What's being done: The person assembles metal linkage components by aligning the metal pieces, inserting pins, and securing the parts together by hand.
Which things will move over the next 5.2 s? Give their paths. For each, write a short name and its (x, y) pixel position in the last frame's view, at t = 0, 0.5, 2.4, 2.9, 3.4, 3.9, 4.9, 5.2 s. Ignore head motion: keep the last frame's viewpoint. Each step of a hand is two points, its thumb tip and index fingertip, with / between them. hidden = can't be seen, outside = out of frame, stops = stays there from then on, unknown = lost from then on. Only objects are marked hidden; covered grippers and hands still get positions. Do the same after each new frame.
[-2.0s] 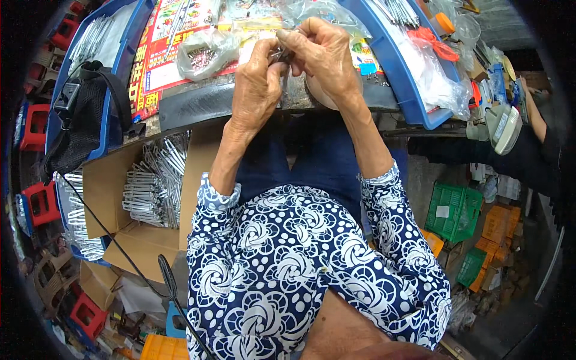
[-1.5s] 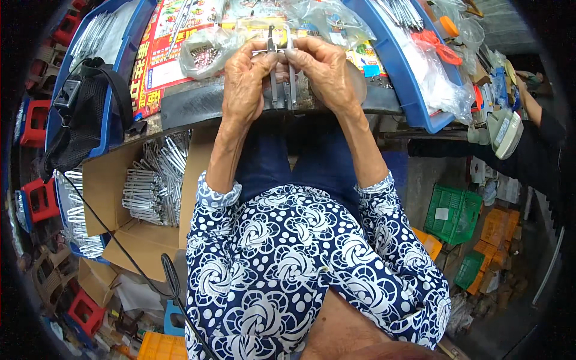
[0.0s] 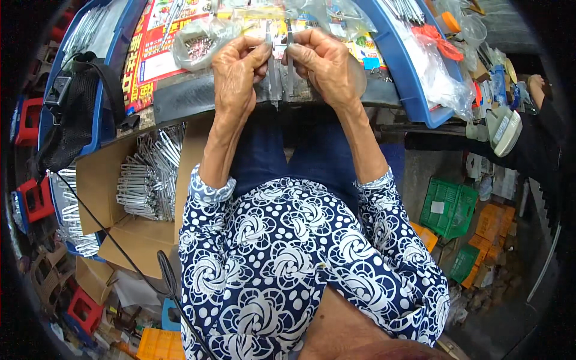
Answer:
two-legged metal linkage assembly: (280, 63) (279, 63) (286, 63) (294, 53) (295, 54) (293, 57) (285, 61) (279, 63)
left hand: (272, 45)/(271, 47) (270, 49)/(270, 50) (281, 56)/(278, 49) (297, 70)/(299, 70) (299, 74)/(298, 74) (298, 76)/(297, 77) (287, 78)/(288, 78) (280, 75)/(282, 75)
right hand: (294, 46)/(289, 46) (292, 52)/(288, 48) (293, 51)/(289, 47) (309, 41)/(302, 35) (296, 38)/(300, 48) (293, 39)/(300, 50) (296, 18)/(299, 39) (284, 38)/(287, 51)

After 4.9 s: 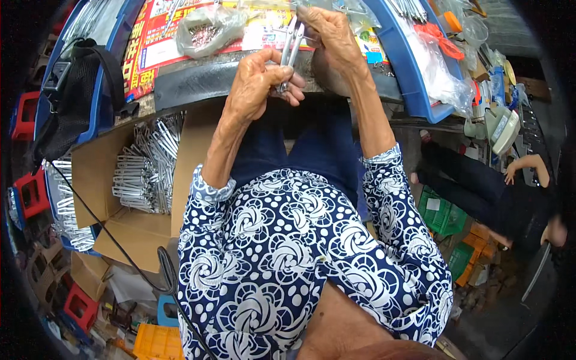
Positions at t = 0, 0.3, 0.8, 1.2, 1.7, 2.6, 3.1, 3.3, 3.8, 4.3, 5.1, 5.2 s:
two-legged metal linkage assembly: (290, 52) (283, 55) (280, 59) (282, 52) (267, 74) (177, 168) (145, 167) (146, 167) hidden hidden hidden hidden
left hand: (291, 69)/(291, 70) (284, 66)/(285, 66) (284, 68)/(284, 70) (284, 68)/(283, 69) (261, 99)/(263, 98) (184, 184)/(186, 182) (137, 164)/(139, 163) (136, 165)/(137, 163) (153, 165)/(148, 172) (156, 147)/(159, 151) (166, 29)/(162, 26) (167, 30)/(162, 27)
right hand: (302, 11)/(304, 32) (289, 30)/(292, 43) (289, 37)/(300, 46) (288, 29)/(297, 41) (277, 57)/(279, 60) (172, 162)/(181, 159) (209, 153)/(211, 153) (216, 157)/(215, 157) (222, 153)/(221, 152) (237, 148)/(234, 150) (232, 65)/(229, 66) (217, 38)/(215, 37)

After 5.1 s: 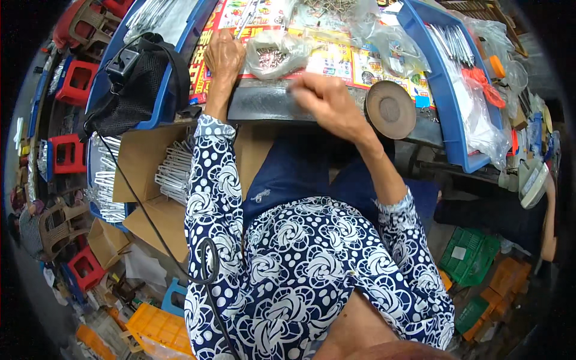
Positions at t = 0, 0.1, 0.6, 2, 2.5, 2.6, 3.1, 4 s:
small metal pivot pin: hidden hidden hidden (297, 64) (325, 70) stops
left hand: (234, 41)/(230, 38) (235, 42)/(231, 38) (237, 40)/(235, 38) (297, 62)/(302, 68) (322, 67)/(324, 72) (322, 68)/(322, 72) (324, 73)/(324, 75) (324, 72)/(325, 75)
right hand: (296, 93)/(293, 92) (285, 63)/(283, 61) (272, 60)/(273, 58) (308, 70)/(308, 66) (337, 74)/(336, 70) (350, 73)/(348, 70) (419, 68)/(417, 64) (403, 66)/(402, 58)

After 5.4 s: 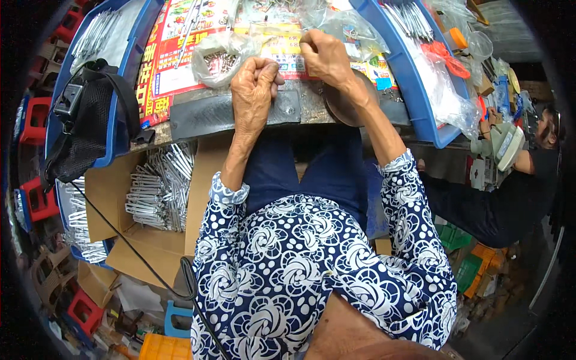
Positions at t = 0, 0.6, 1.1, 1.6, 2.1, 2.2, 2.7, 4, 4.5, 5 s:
single metal linkage leg: (184, 42) (184, 42) (184, 42) hidden hidden hidden hidden (226, 77) (290, 107) (293, 111)
small metal pivot pin: (274, 65) (283, 64) (285, 64) (280, 65) (285, 69) (283, 69) (281, 64) (310, 69) (307, 80) (304, 90)
left hand: (276, 64)/(277, 69) (283, 63)/(282, 65) (280, 63)/(279, 67) (275, 67)/(276, 71) (280, 68)/(278, 73) (280, 67)/(276, 75) (194, 45)/(194, 49) (237, 78)/(224, 53) (285, 84)/(294, 81) (296, 97)/(297, 91)
right hand: (304, 45)/(306, 46) (295, 63)/(299, 63) (295, 67)/(294, 64) (288, 73)/(288, 64) (291, 72)/(290, 68) (290, 72)/(289, 68) (286, 65)/(279, 65) (316, 69)/(310, 70) (314, 80)/(311, 80) (311, 92)/(312, 88)

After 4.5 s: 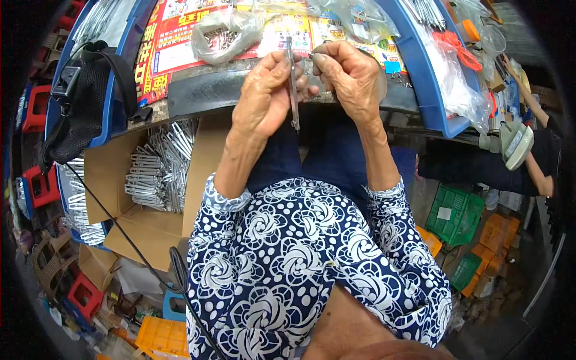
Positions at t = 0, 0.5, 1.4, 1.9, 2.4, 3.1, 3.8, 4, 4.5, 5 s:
single metal linkage leg: (292, 83) (297, 89) (296, 80) (293, 79) (294, 86) (301, 85) (307, 65) (303, 62) (299, 59) (281, 55)
left hand: (288, 59)/(297, 57) (299, 74)/(301, 68) (298, 67)/(301, 62) (287, 65)/(295, 58) (287, 65)/(300, 60) (294, 65)/(312, 65) (306, 63)/(310, 59) (302, 60)/(305, 57) (298, 62)/(298, 56) (281, 63)/(284, 58)
right hand: (319, 56)/(315, 56) (315, 69)/(316, 65) (314, 63)/(312, 57) (310, 61)/(309, 59) (311, 63)/(308, 61) (318, 66)/(315, 63) (316, 64)/(310, 64) (312, 60)/(308, 63) (308, 46)/(303, 51) (291, 44)/(286, 48)

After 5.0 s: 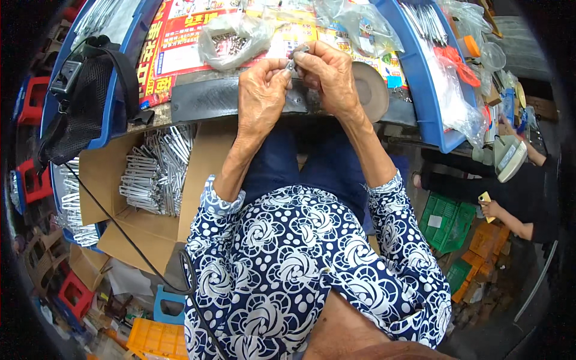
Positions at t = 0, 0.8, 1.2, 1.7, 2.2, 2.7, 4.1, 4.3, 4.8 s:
single metal linkage leg: (291, 67) (282, 79) (281, 80) (283, 74) (259, 71) (256, 73) (308, 85) stops
left hand: (289, 73)/(291, 69) (282, 74)/(289, 77) (280, 76)/(282, 83) (283, 78)/(287, 77) (260, 73)/(264, 68) (256, 71)/(260, 66) (311, 79)/(312, 81) (310, 80)/(313, 78) (307, 85)/(311, 80)
right hand: (300, 55)/(294, 58) (294, 56)/(290, 58) (293, 60)/(291, 62) (292, 60)/(287, 61) outside (279, 8)/(278, 7) (328, 90)/(325, 75) (328, 93)/(327, 82) (322, 96)/(322, 81)

